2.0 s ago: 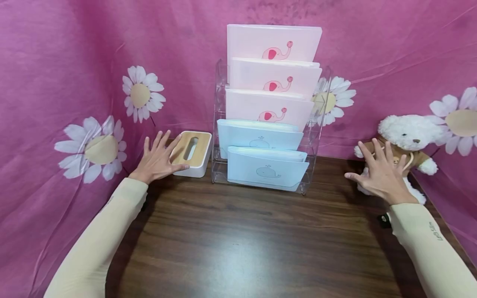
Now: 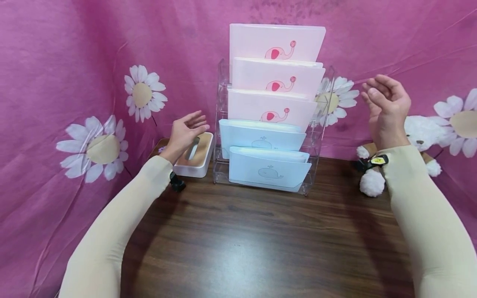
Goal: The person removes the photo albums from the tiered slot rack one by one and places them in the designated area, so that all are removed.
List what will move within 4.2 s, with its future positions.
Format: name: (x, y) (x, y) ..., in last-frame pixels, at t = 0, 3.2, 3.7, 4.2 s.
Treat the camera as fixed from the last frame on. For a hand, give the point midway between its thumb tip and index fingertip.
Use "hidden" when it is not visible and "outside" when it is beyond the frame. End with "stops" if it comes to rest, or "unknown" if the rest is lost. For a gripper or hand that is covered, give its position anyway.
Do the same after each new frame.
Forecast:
left hand: (208, 118) (221, 124) stops

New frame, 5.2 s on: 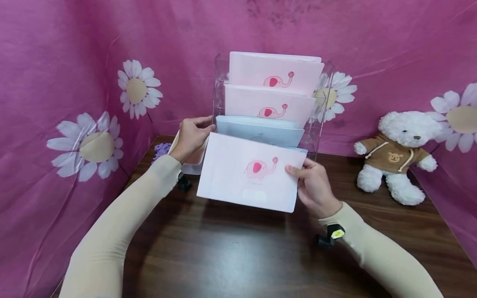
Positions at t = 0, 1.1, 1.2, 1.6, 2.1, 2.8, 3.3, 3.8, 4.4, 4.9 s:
pink elephant photo album: (251, 172) (236, 212) stops
right hand: (291, 160) (269, 199) (268, 198) (267, 199) (268, 201) (270, 198) (277, 188) (292, 166) (339, 103) (355, 46)

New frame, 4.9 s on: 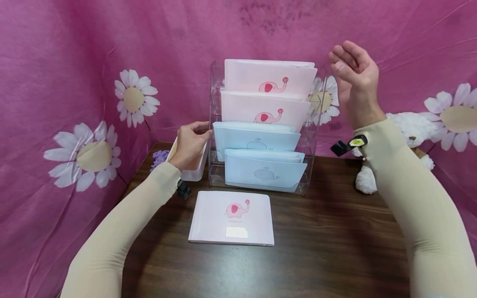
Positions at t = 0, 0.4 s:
right hand: (346, 50) (336, 37)

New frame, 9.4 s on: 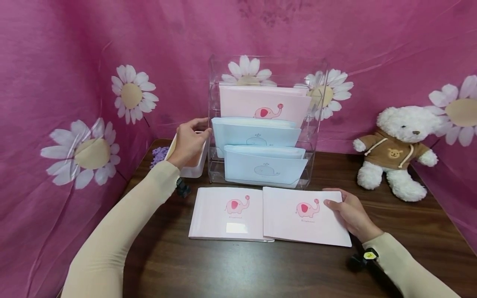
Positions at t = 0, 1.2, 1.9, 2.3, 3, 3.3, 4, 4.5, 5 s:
right hand: (330, 197) (334, 192) (357, 172) (375, 147) (359, 102) (341, 92) (308, 84) (301, 87) (293, 95)

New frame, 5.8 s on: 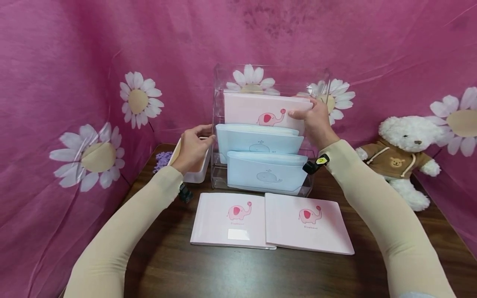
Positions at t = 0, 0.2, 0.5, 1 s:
right hand: (296, 104) (297, 103) (298, 102) (305, 95)

